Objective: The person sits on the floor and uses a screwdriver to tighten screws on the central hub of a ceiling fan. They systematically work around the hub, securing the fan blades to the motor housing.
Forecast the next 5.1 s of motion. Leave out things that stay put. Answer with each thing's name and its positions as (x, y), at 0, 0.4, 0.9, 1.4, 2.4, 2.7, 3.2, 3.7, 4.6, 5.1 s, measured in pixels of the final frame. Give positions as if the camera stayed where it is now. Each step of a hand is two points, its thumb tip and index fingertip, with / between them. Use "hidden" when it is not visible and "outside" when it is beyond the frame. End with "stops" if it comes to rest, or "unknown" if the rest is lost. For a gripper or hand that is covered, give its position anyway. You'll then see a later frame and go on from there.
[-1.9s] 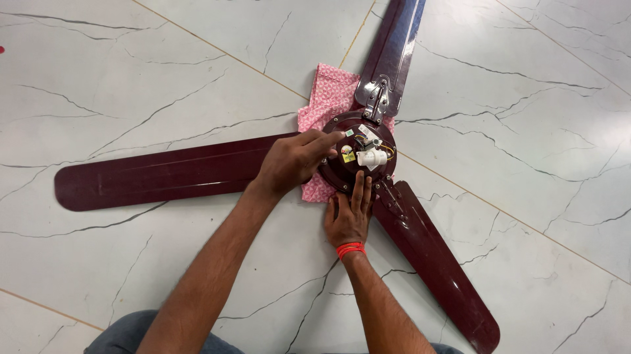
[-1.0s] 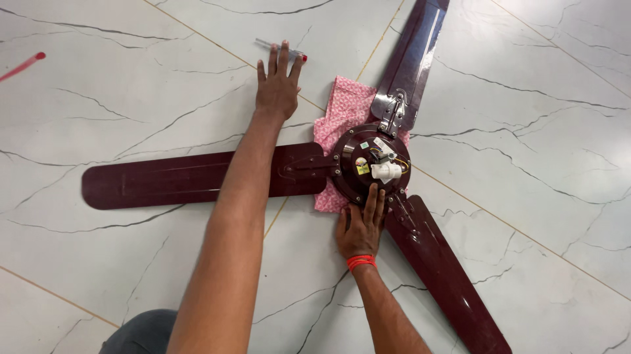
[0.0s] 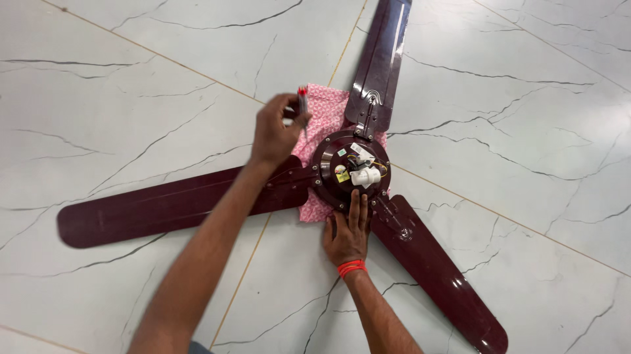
clear screwdriver with red cap: (304, 108) (309, 155) (310, 157) (311, 159) hidden hidden hidden hidden (277, 144) (245, 208)
left hand: (312, 116)/(306, 104) (315, 158)/(312, 148) (312, 159)/(312, 144) (313, 163)/(313, 146) (322, 164)/(326, 134) (320, 158)/(327, 134) (327, 162)/(321, 148) (325, 159)/(334, 132) (302, 135)/(302, 115) (313, 192)/(302, 161)

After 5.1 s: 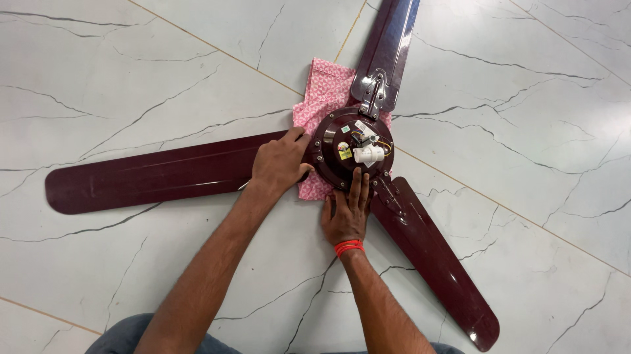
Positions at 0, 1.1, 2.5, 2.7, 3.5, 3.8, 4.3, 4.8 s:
clear screwdriver with red cap: (245, 185) (237, 188) (270, 235) (269, 234) (272, 233) (273, 232) (275, 232) (275, 226)
maroon fan blade: (170, 173) (151, 177) (180, 186) stops
maroon fan blade: (437, 262) (437, 262) (453, 277) (453, 277) (465, 286) (467, 288) (461, 282) (461, 282)
left hand: (313, 172)/(303, 140) (300, 166)/(292, 145) (307, 202)/(330, 178) (307, 202)/(330, 179) (310, 201)/(332, 177) (310, 200)/(333, 176) (312, 200)/(335, 175) (313, 196)/(332, 170)
right hand: (328, 199)/(335, 191) (328, 199)/(334, 190) (365, 217)/(398, 182) (369, 218)/(397, 182) (377, 223)/(404, 188) (379, 214)/(407, 185) (411, 106)/(412, 105) (410, 105)/(414, 106)

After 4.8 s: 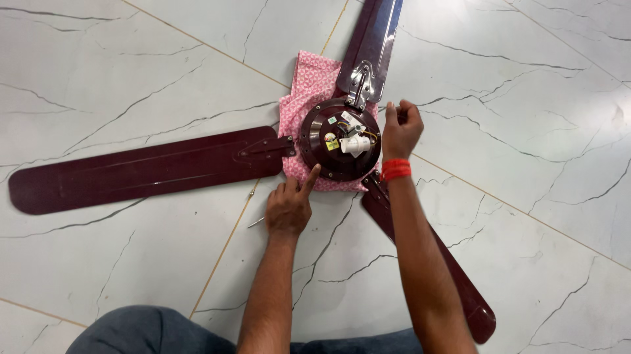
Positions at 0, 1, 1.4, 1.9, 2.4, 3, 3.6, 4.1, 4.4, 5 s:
clear screwdriver with red cap: (260, 220) (399, 170) (423, 100) (396, 91) (398, 88) (400, 91) (392, 84) stops
left hand: (298, 191)/(316, 164) (357, 180)/(334, 139) (340, 190)/(328, 148) stops
right hand: (390, 101)/(394, 102) (383, 180)/(410, 160) (407, 103)/(468, 79) (383, 102)/(418, 67) (386, 90)/(414, 67) (392, 85)/(401, 82) (392, 88)/(390, 79) (384, 94)/(389, 76) (385, 100)/(387, 75) (391, 96)/(390, 77)

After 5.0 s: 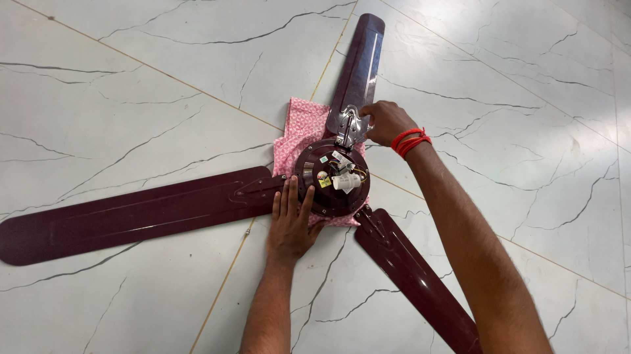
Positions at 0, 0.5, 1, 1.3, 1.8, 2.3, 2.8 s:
right hand: (365, 133)/(362, 116) (358, 125)/(369, 120) (361, 125)/(368, 120) (362, 123)/(370, 113) (363, 121)/(360, 111) (356, 120)/(360, 117) (358, 126)/(350, 110)

